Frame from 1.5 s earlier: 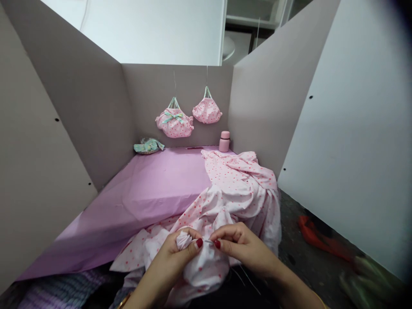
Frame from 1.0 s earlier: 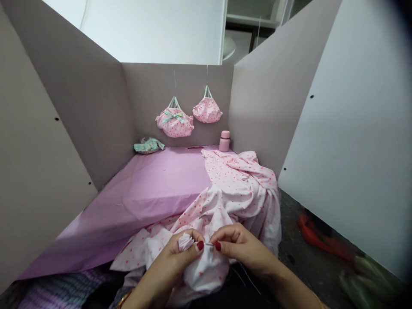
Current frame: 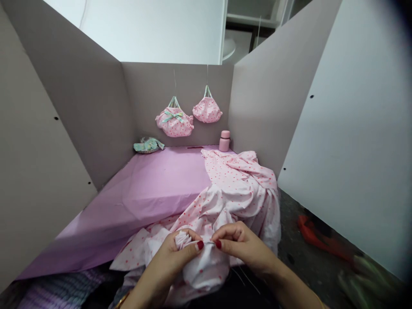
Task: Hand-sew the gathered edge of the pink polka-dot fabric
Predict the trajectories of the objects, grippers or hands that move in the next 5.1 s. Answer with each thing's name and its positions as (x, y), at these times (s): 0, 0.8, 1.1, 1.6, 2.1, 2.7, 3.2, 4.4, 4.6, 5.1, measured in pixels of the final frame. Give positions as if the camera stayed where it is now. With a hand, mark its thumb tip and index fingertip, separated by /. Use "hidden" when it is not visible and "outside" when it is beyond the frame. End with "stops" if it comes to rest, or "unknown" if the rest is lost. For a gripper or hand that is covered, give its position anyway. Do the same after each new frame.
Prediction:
right hand: (214, 244)/(209, 246) (213, 243)/(206, 244) (213, 243)/(204, 244) (213, 241)/(202, 240) (211, 242)/(206, 244) (212, 246)/(203, 243) (213, 244)/(204, 243) (214, 245)/(202, 240) (214, 245)/(202, 241) (213, 245)/(200, 245)

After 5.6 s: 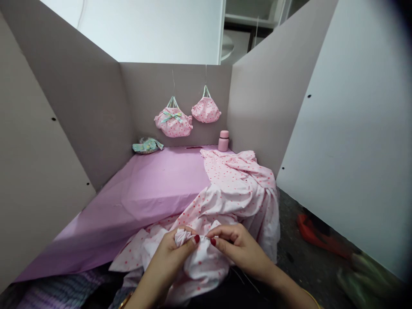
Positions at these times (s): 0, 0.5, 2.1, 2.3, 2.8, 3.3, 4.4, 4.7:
sewing needle with white thread: (205, 237) (207, 240) (204, 234) (202, 231) (200, 239) (199, 243) hidden hidden
left hand: (201, 236)/(197, 242) (203, 239)/(199, 243) (205, 234)/(205, 242) (201, 233)/(201, 239) (202, 237)/(201, 246) (197, 239)/(203, 249) (184, 219)/(185, 219) (186, 223)/(187, 220)
right hand: (210, 240)/(202, 240) (212, 243)/(204, 243) (208, 235)/(205, 237) (205, 230)/(200, 223) (208, 242)/(198, 246) (212, 258)/(196, 252) unknown

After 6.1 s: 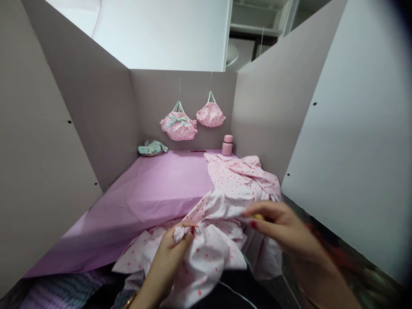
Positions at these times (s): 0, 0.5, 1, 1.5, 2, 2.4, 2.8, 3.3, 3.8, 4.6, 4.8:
pink polka-dot fabric: (220, 215) (211, 212) (209, 212) (220, 213) (221, 216) stops
sewing needle with white thread: (245, 216) (208, 231) (205, 232) (207, 230) (204, 232) (203, 231) (205, 238) (206, 237) (205, 238) (207, 242) (208, 244)
left hand: (195, 231)/(195, 231) (194, 239)/(205, 236) (194, 238)/(199, 242) (200, 234)/(199, 239) (200, 235)/(202, 235) (199, 235)/(202, 235) (202, 239)/(203, 244) (200, 237)/(199, 243) (201, 240)/(201, 247) (206, 242)/(203, 245) (206, 243)/(204, 246)
right hand: (247, 219)/(241, 214) (210, 232)/(211, 238) (208, 231)/(208, 234) (214, 232)/(210, 238) (214, 240)/(204, 241) (213, 238)/(202, 228) (214, 243)/(200, 238) (213, 242)/(200, 237) (213, 241)/(200, 239) (214, 246)/(205, 246) (212, 248)/(206, 251)

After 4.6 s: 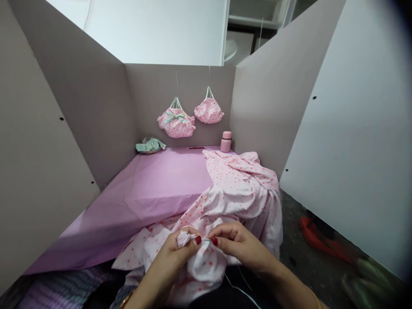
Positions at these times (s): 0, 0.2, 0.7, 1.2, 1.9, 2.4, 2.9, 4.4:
sewing needle with white thread: (206, 239) (207, 240) (207, 236) (205, 238) (205, 236) (204, 234) (197, 237) (212, 212)
left hand: (205, 239)/(202, 241) (206, 239)/(203, 242) (202, 235)/(196, 241) (205, 236)/(203, 239) (202, 234)/(200, 241) (203, 235)/(202, 240) (205, 236)/(203, 243) (194, 222)/(193, 229)
right hand: (213, 242)/(204, 243) (212, 244)/(205, 247) (211, 238)/(207, 243) (208, 238)/(206, 244) (208, 239)/(201, 239) (207, 236)/(203, 240) (203, 238)/(199, 245) (215, 211)/(212, 214)

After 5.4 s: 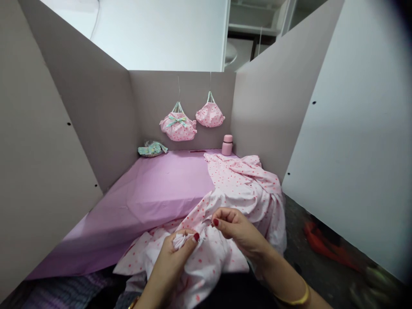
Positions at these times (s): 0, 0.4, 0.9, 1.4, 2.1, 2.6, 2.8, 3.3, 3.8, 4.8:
pink polka-dot fabric: (218, 208) (219, 216) (219, 213) (221, 215) stops
sewing needle with white thread: (212, 221) (237, 227) (209, 232) (205, 234) (204, 234) (203, 235) (203, 235) (204, 237) stops
right hand: (212, 221)/(214, 227) (239, 222)/(237, 226) (207, 236)/(211, 243) (213, 238)/(201, 236) (217, 240)/(200, 234) (215, 241)/(199, 235) (214, 241)/(198, 235) (212, 246)/(199, 228) (213, 246)/(197, 242) (213, 243)/(201, 242)

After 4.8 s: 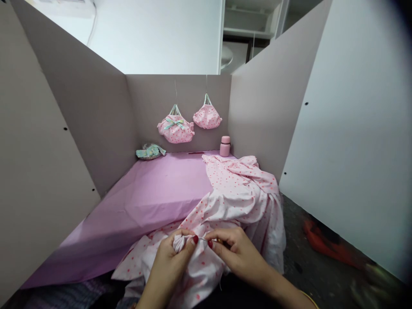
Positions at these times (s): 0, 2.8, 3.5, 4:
sewing needle with white thread: (202, 239) (244, 215) (223, 224) hidden
left hand: (198, 237)/(196, 243) (194, 227)/(195, 235) (194, 231)/(194, 239) (191, 229)/(192, 234)
right hand: (211, 244)/(198, 243) (233, 225)/(231, 227) (228, 224)/(227, 227) unknown

